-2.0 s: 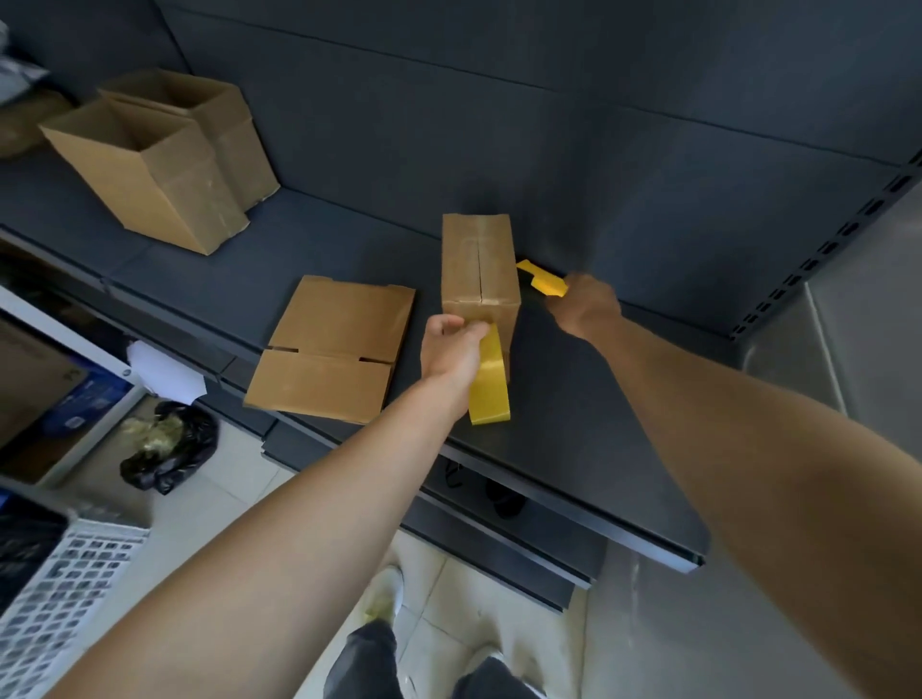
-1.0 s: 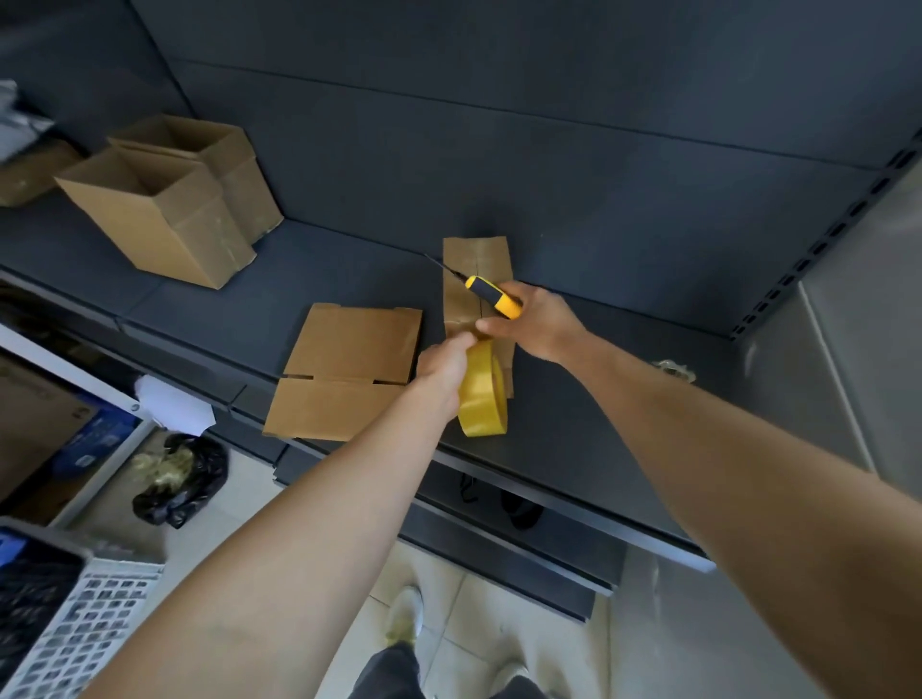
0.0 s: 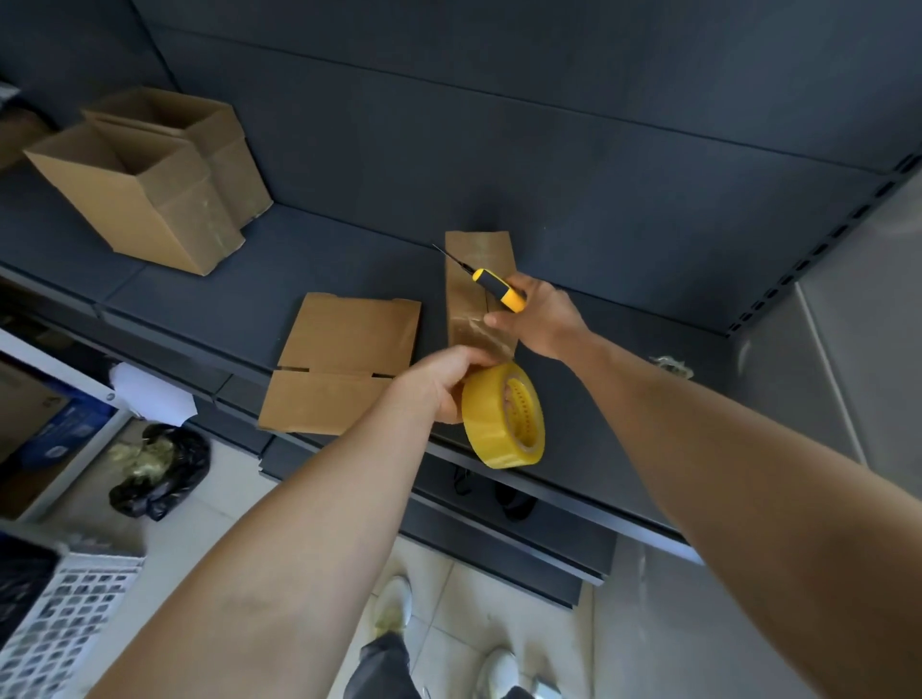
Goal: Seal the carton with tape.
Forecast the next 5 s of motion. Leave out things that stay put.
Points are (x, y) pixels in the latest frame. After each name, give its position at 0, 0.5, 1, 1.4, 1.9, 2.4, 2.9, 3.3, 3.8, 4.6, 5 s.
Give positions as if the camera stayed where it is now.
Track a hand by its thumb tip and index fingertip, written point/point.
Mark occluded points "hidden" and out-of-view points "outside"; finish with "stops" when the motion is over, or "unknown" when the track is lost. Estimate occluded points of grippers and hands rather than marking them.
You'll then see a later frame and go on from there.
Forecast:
yellow packing tape roll: (503, 415) (495, 402) (488, 400) (482, 400) (470, 402) (469, 407) (487, 423) (583, 405) (626, 407) (603, 396) (595, 411)
yellow and black utility knife: (498, 288) (562, 331) (550, 361) (544, 356) (593, 361) (620, 358) stops
left hand: (505, 368)/(504, 376) (490, 352)/(492, 366) (480, 346)/(479, 363) (476, 345)/(477, 361) (479, 352)/(474, 369) (476, 354)/(473, 367) (494, 374)/(495, 382) (602, 375)/(601, 372) (636, 390)/(617, 384) (473, 308)/(490, 304) (467, 281)/(435, 295)
right hand: (483, 311)/(499, 280) (548, 344)/(554, 329) (544, 370)/(546, 362) (545, 365)/(547, 356) (610, 374)/(602, 362) (484, 317)/(467, 282) (514, 301)/(537, 324) (605, 356)/(587, 388) (645, 349)/(633, 360) (551, 406)/(572, 417) (524, 260)/(524, 278)

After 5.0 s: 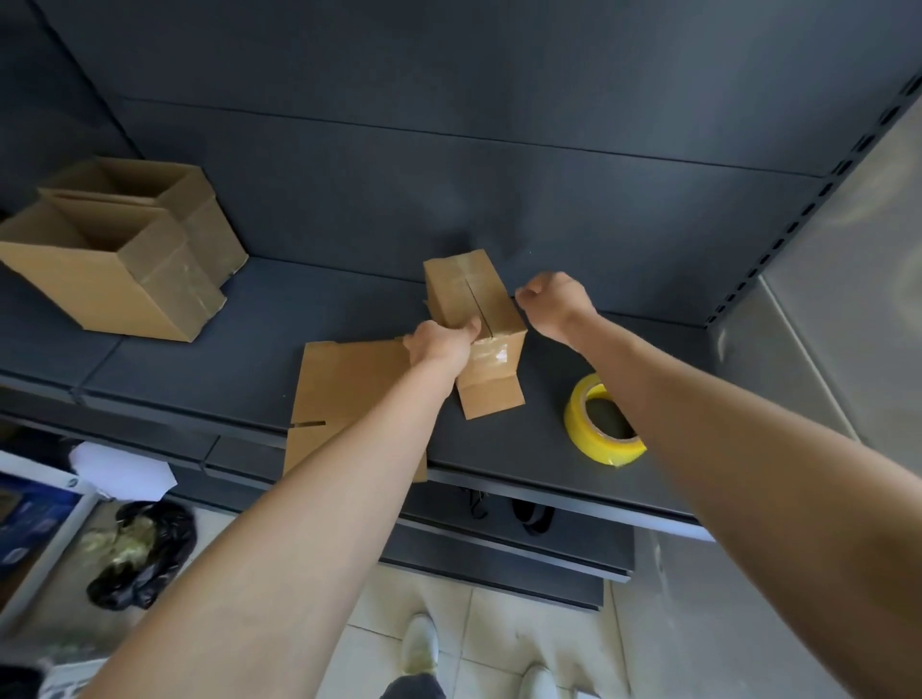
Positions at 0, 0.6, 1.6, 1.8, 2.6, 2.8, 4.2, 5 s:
small brown cardboard carton: (478, 324) (506, 367) (554, 329) (547, 330) (478, 320) (485, 317) (281, 261) (275, 246)
left hand: (476, 315)/(442, 331) (470, 334)/(460, 361) (523, 313)/(503, 321) (503, 321)/(484, 318) (427, 369)/(409, 316) (445, 349)/(416, 312) (219, 232)/(222, 250) (198, 206)/(219, 240)
right hand: (526, 288)/(527, 304) (504, 306)/(531, 284) (625, 243)/(611, 284) (616, 261)/(588, 291) (602, 278)/(564, 294) (577, 300)/(553, 295) (305, 229)/(331, 250) (304, 185)/(324, 220)

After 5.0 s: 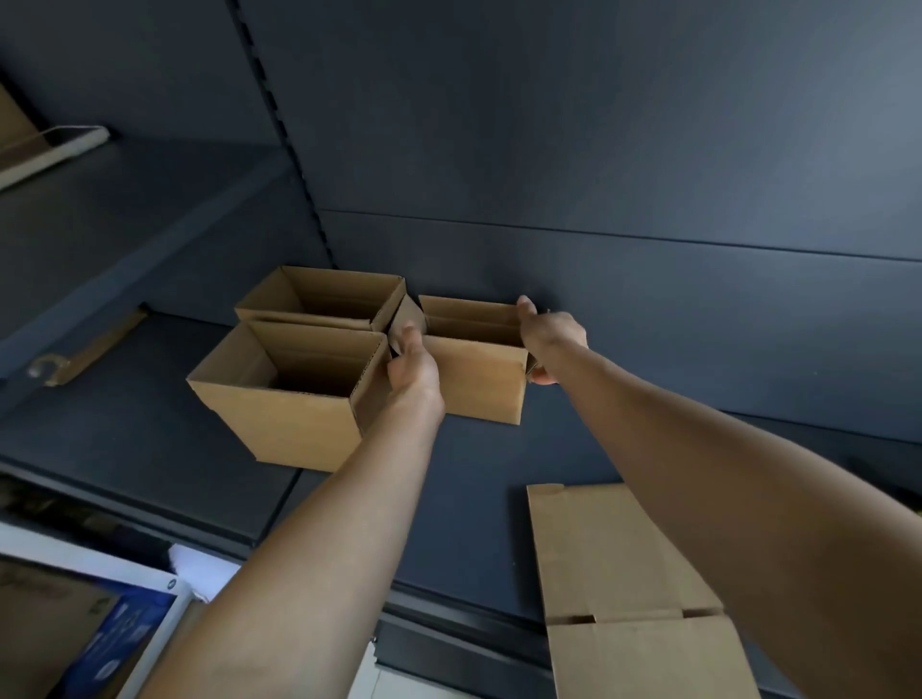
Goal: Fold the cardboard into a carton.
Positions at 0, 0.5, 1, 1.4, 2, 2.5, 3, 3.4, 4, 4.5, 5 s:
small brown cardboard carton: (473, 360) (479, 367) (487, 374) stops
foldable brown cardboard carton blank: (634, 598) (634, 598) (646, 617) (694, 626) outside outside (896, 536) outside outside (918, 547) (919, 551)
right hand: (523, 295)/(531, 330) (586, 311)/(584, 364) (681, 490)/(685, 500) (725, 557)/(724, 545) (898, 491)/(860, 462) outside outside outside outside outside outside

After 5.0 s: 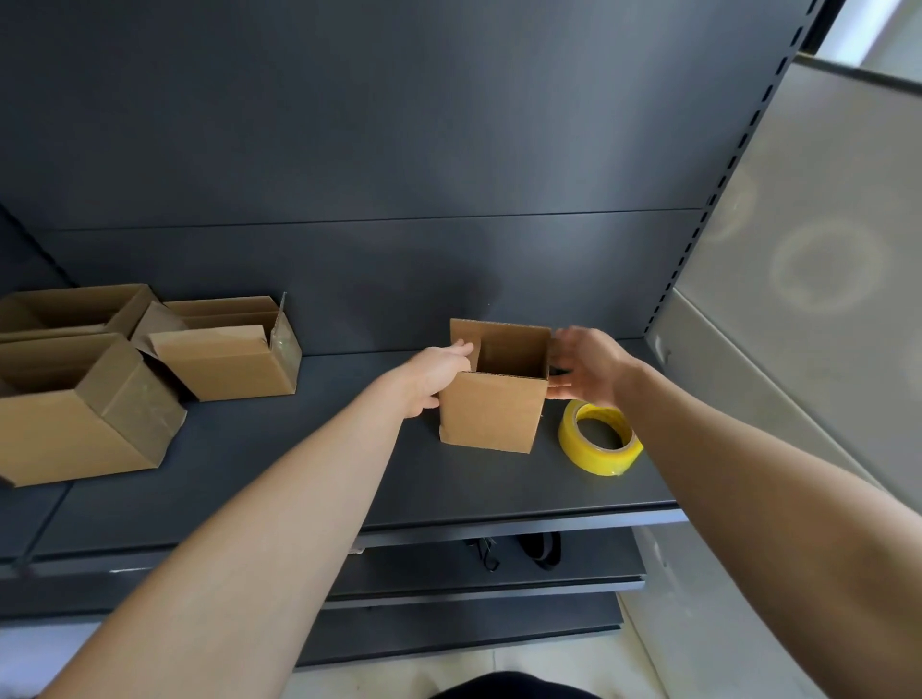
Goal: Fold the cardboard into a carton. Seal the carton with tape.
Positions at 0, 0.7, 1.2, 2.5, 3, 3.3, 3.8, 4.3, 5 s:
yellow packing tape roll: (599, 435) (599, 435) (599, 435) (599, 435) (608, 422) (616, 361) (552, 349) (554, 335) (535, 344)
left hand: (468, 367)/(470, 339) (494, 379)/(470, 337) (486, 367)/(472, 337) (493, 365)/(489, 368) (495, 362)/(494, 366) (496, 362)/(497, 366) (493, 360)/(497, 365) (494, 357)/(497, 361) (484, 360)/(488, 358)
right hand: (552, 338)/(528, 350) (539, 375)/(535, 347) (537, 372)/(529, 353) (582, 384)/(569, 374) (601, 435)/(602, 419) (598, 333)/(598, 345) (510, 292)/(526, 326) (506, 344)/(519, 354) (497, 327)/(511, 332)

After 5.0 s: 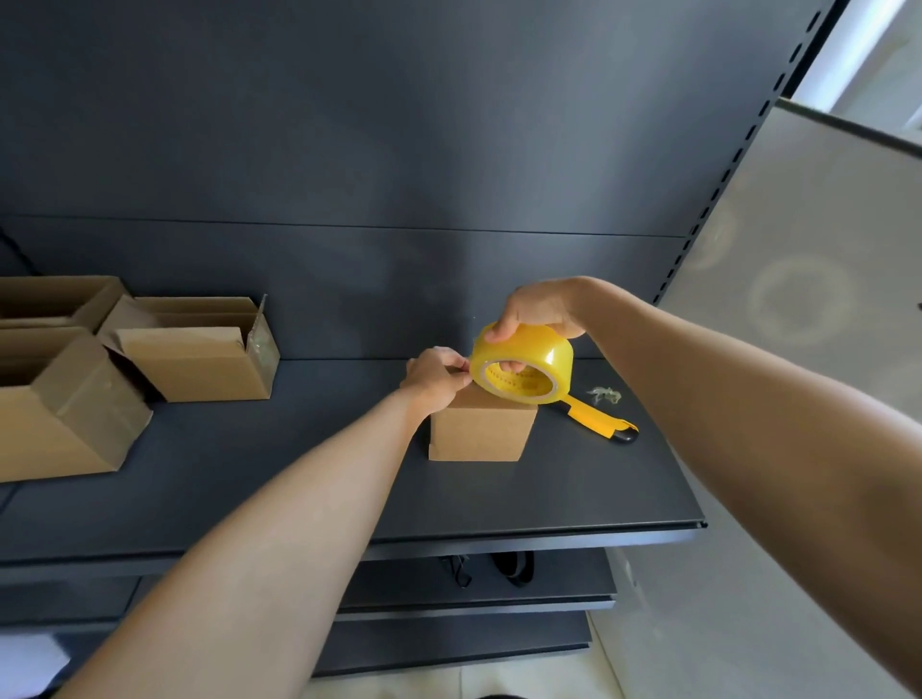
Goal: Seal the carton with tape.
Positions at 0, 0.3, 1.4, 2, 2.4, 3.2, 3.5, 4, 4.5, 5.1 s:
foldable brown cardboard carton blank: (481, 418) (487, 414) (487, 414) (487, 414) (487, 414) (487, 414) (487, 414) (494, 414) stops
yellow packing tape roll: (521, 363) (514, 361) (525, 362) (537, 360) (527, 360) (511, 351) (511, 352) (515, 353) (563, 355) (599, 382)
left hand: (468, 374)/(472, 372) (467, 340)/(467, 356) (482, 328)/(480, 344) (462, 347)/(467, 355) (406, 360)/(418, 353) (435, 387)/(438, 392) (421, 390)/(428, 372) (496, 407)/(468, 350) (492, 406)/(469, 347) (487, 404)/(469, 349)
right hand: (483, 343)/(496, 348) (468, 340)/(483, 353) (482, 343)/(496, 355) (492, 331)/(513, 339) (459, 347)/(490, 337) (453, 363)/(468, 337) (453, 363)/(468, 337) (462, 334)/(495, 344) (501, 341)/(538, 334) (523, 369)/(573, 367)

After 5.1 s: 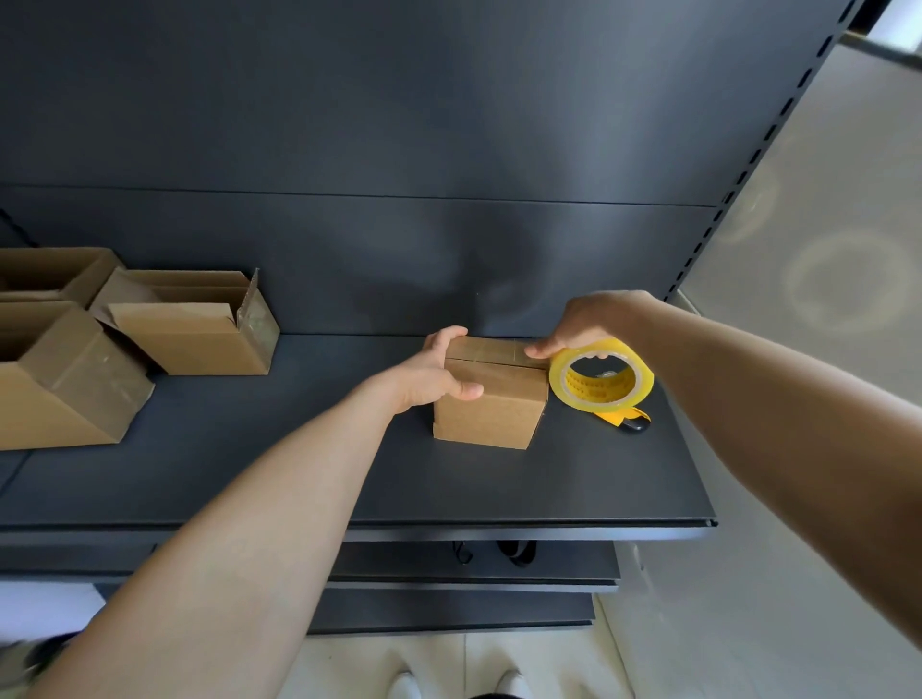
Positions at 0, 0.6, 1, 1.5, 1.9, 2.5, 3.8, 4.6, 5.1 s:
foldable brown cardboard carton blank: (491, 393) (493, 389) (489, 393) (497, 398) (485, 383) (472, 378) (468, 354) stops
yellow packing tape roll: (601, 373) (595, 399) (590, 415) (575, 435) (545, 438) (526, 467) (503, 446) (499, 446) (478, 458)
yellow and black utility knife: (612, 412) (612, 412) (612, 412) (612, 412) (612, 412) (612, 412) (602, 406) (595, 391) (560, 419)
left hand: (482, 390)/(467, 330) (480, 380)/(452, 316) (482, 337)/(458, 347) (485, 334)/(472, 328) (512, 358)/(480, 316) (509, 384)/(478, 315) (491, 405)/(474, 408) (492, 399)/(469, 409) (481, 405)/(469, 419)
right hand: (520, 355)/(576, 354) (520, 368)/(573, 372) (517, 373)/(563, 390) (524, 390)/(545, 400) (534, 416)/(532, 421) (504, 453)/(510, 451) (568, 399)/(576, 394) (585, 409)/(589, 385) (538, 424)/(540, 421)

